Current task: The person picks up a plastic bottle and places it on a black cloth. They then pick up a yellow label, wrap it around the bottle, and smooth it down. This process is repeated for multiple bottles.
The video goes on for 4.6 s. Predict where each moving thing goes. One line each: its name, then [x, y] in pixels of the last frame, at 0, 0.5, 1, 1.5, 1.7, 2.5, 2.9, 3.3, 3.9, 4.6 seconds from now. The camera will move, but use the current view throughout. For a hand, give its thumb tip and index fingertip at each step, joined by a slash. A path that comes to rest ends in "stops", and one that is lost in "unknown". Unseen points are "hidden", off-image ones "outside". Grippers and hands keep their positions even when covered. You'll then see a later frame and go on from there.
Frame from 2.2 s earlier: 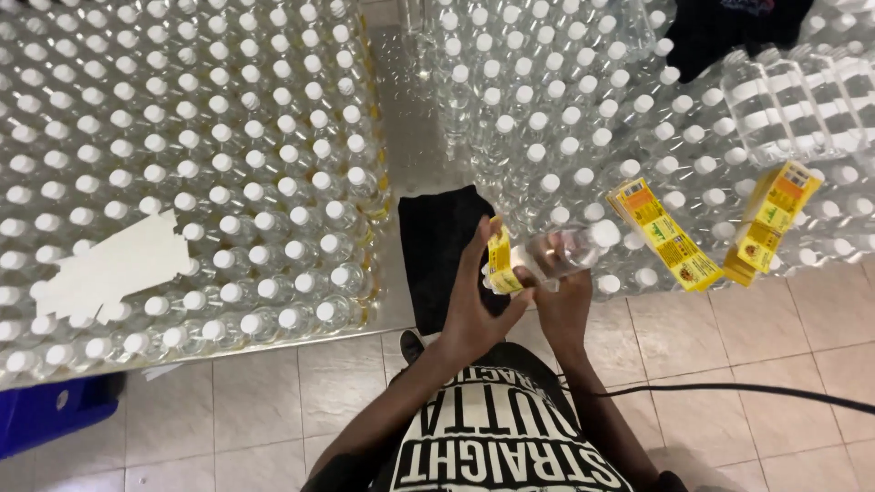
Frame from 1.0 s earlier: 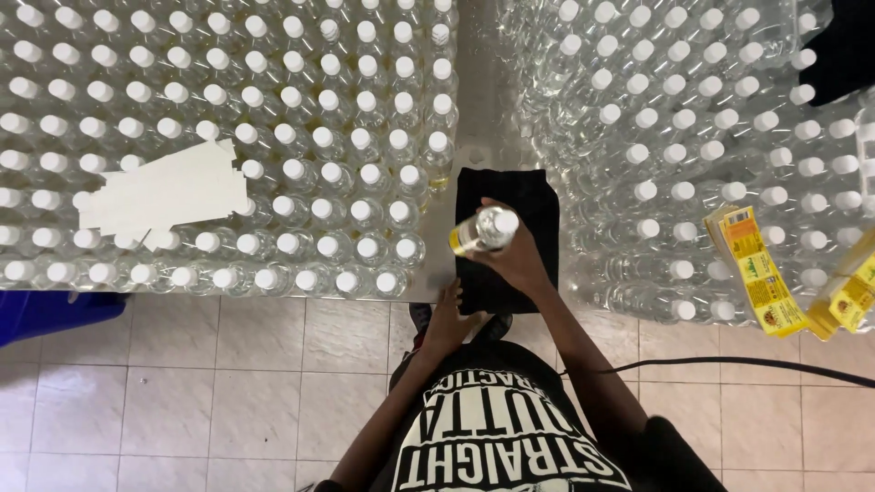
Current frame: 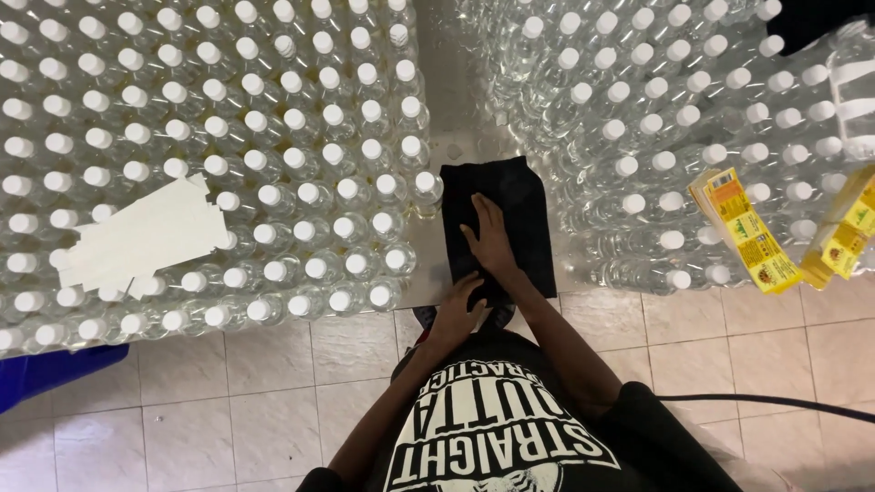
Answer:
clear plastic bottle: [611, 210] [611, 210] [611, 210] [611, 210] [604, 235] [515, 254] stops
left hand: [485, 296]/[483, 277] [488, 304]/[486, 284] [496, 306]/[498, 284] [498, 304]/[497, 282] [496, 307]/[497, 285] [488, 298]/[491, 268] [480, 294]/[491, 259] [483, 293]/[492, 260] stops
right hand: [460, 223]/[471, 193] [498, 224]/[510, 199] [523, 224]/[534, 199] [581, 231]/[620, 204] [575, 234]/[616, 215] [493, 226]/[521, 213] [531, 300]/[558, 266] [533, 306]/[561, 277] [543, 305]/[548, 282] [643, 357]/[623, 337]

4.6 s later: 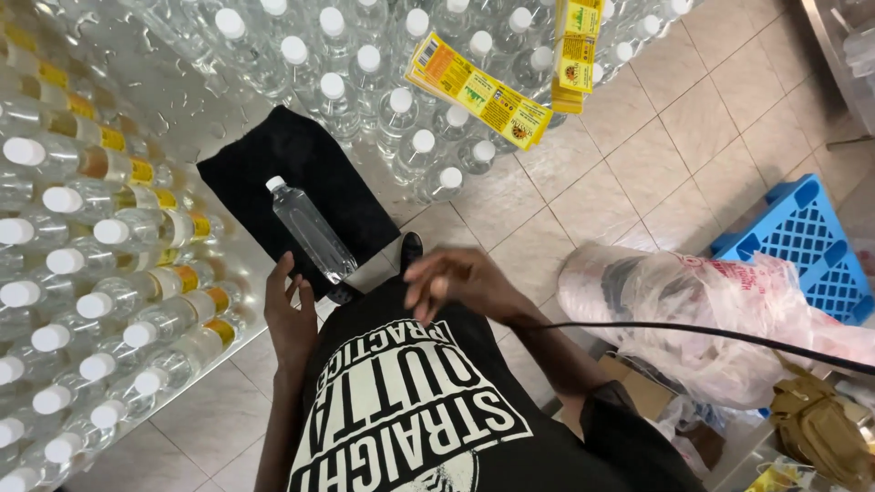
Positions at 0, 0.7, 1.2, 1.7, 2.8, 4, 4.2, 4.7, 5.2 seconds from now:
yellow label: [479, 93] [479, 93] [479, 93] [478, 92] [419, 136] [359, 247] [342, 227] [317, 235] [344, 201]
white backing paper strip: hidden hidden hidden hidden hidden hidden [373, 198] [346, 287] [332, 243]
left hand: [302, 283]/[287, 254] [376, 435]/[374, 382] [356, 442]/[420, 373] [407, 346]/[408, 302] [352, 206]/[321, 154] [325, 242]/[324, 228] [308, 237]/[306, 226] [284, 221]/[255, 195] [287, 263]/[295, 232]
right hand: [431, 285]/[410, 273] [538, 394]/[452, 389] [515, 230]/[501, 214] [519, 147]/[514, 128] [480, 168]/[475, 155] [340, 222]/[337, 209] [372, 207]/[373, 199] [366, 221]/[363, 188] [377, 195]/[370, 187]

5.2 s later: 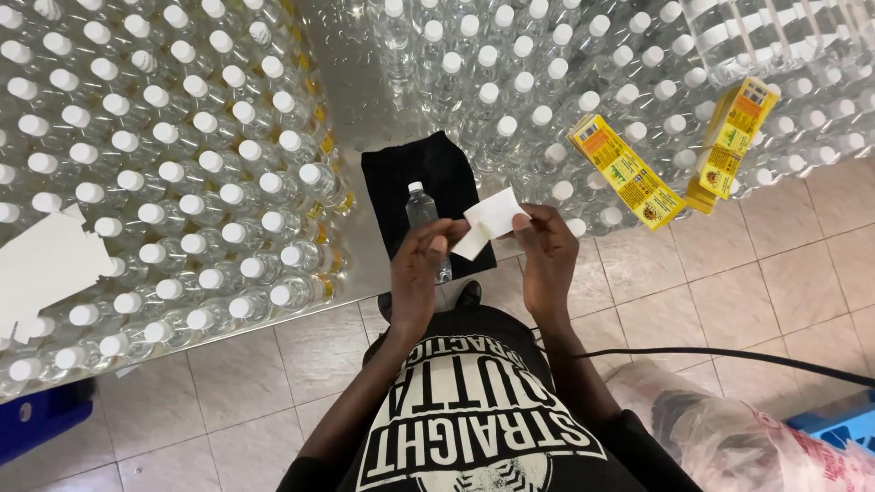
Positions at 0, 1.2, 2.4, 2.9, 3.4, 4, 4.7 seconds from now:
yellow label: [495, 213] [389, 215] [433, 244] [406, 252] [366, 269] [383, 263] [430, 254]
white backing paper strip: [470, 242] [53, 266] [69, 267] stops
left hand: [440, 241]/[452, 221] outside [415, 246]/[416, 249] [390, 261]/[394, 264] [346, 275]/[352, 271] [365, 268]/[377, 266] [413, 258]/[423, 266]
right hand: [523, 217]/[516, 211] [454, 228]/[458, 215] [497, 255]/[502, 217] [491, 240]/[461, 248] [403, 246]/[435, 217] [423, 238]/[447, 207] [444, 275]/[453, 257]

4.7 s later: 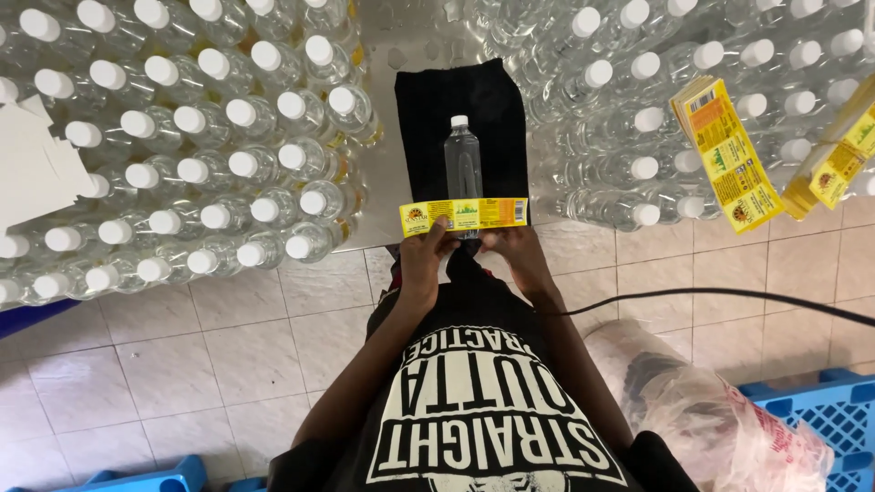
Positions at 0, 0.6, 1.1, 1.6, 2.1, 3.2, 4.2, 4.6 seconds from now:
clear plastic bottle: [463, 175] [463, 175] [463, 175] [463, 175] [465, 171] [501, 171] [631, 178] [543, 267]
yellow label: [463, 215] [468, 208] [465, 209] [466, 209] [462, 202] [521, 216] [535, 147] [500, 192]
left hand: [443, 215]/[450, 222] [451, 211]/[440, 212] [450, 212]/[444, 215] [453, 210]/[447, 216] [455, 208]/[444, 206] [535, 146]/[487, 115] [542, 221]/[540, 171] [511, 222]/[493, 188]
right hand: [474, 239]/[483, 215] [482, 201]/[485, 206] [478, 203]/[481, 207] [478, 204]/[482, 204] [467, 201]/[486, 185] [508, 212]/[557, 147] [572, 181]/[640, 142] [499, 289]/[554, 234]

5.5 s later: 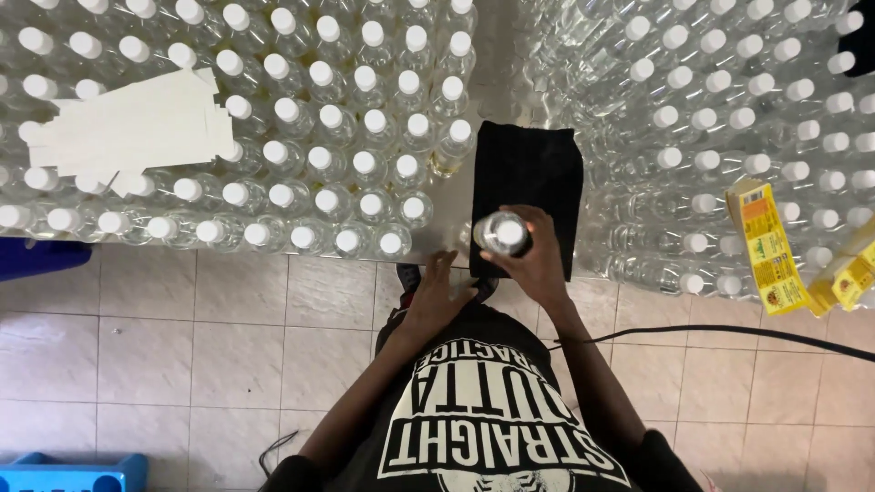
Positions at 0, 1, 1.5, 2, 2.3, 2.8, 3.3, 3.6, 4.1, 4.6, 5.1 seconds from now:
clear plastic bottle: [500, 235] [449, 177] stops
clear plastic bottle: [643, 131] [643, 131] [643, 131] [643, 131] [643, 131] [639, 174] [551, 207] [519, 228] [526, 225] [525, 217] [525, 217]
yellow label: [472, 235] hidden hidden [465, 188] [465, 188] [465, 188] [465, 188] [465, 188] [465, 188] hidden hidden
yellow label: [768, 249] [768, 249] [768, 249] [768, 249] [768, 249] [768, 249] [766, 247] [795, 254] [678, 240] [543, 237] [555, 247]
left hand: [478, 289]/[457, 252] [469, 237]/[477, 235] [520, 215]/[547, 211] [622, 306]/[619, 245] [624, 203]/[598, 160] [644, 183]/[620, 149] [549, 191]/[515, 166] [526, 208]/[495, 199] [533, 209]/[502, 202] [533, 213]/[522, 196] [533, 233]/[536, 221]
right hand: [481, 253]/[508, 212] [479, 227]/[485, 211] [526, 264]/[523, 237] [634, 289]/[597, 243] [657, 318]/[652, 295] [750, 299]/[759, 283] [774, 300]/[772, 288] [845, 308]/[841, 299] [727, 298]/[731, 295] [584, 263]/[584, 249] [533, 244]/[556, 220]

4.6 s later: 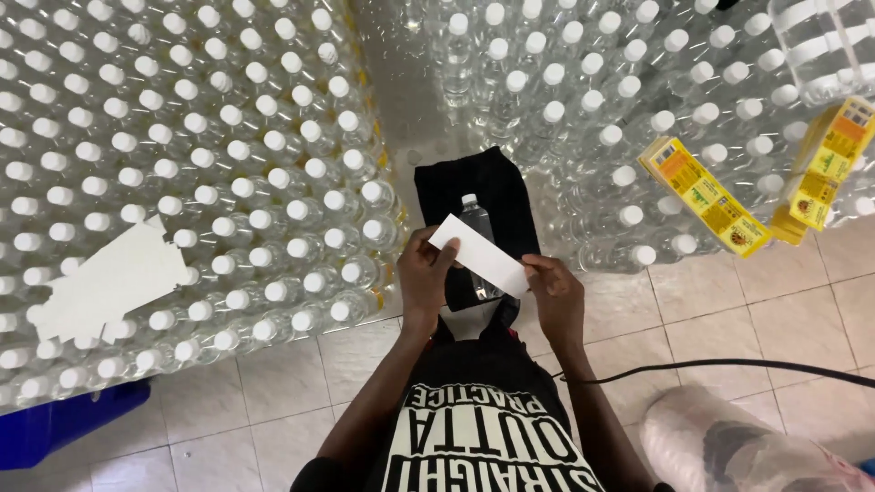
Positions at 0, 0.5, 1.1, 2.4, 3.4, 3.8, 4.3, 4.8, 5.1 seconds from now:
yellow label: [480, 256] [479, 264] [494, 243] [516, 265] [505, 238] [467, 254] [494, 264] stops
white backing paper strip: hidden hidden [531, 241] [495, 258] [131, 271] stops
left hand: [456, 238]/[446, 225] [453, 258]/[456, 245] [464, 244]/[468, 242] [497, 256]/[514, 239] [15, 319]/[6, 315] [441, 279]/[472, 261] [468, 260]/[465, 260] [472, 265]/[464, 268] [472, 259]/[465, 269]
right hand: [529, 266]/[525, 253] [457, 268]/[469, 239] [535, 253]/[531, 243] [507, 271]/[507, 264] [540, 241]/[545, 224] [507, 301]/[496, 302] [549, 285]/[550, 261] [517, 259]/[518, 262] [514, 259]/[516, 263]

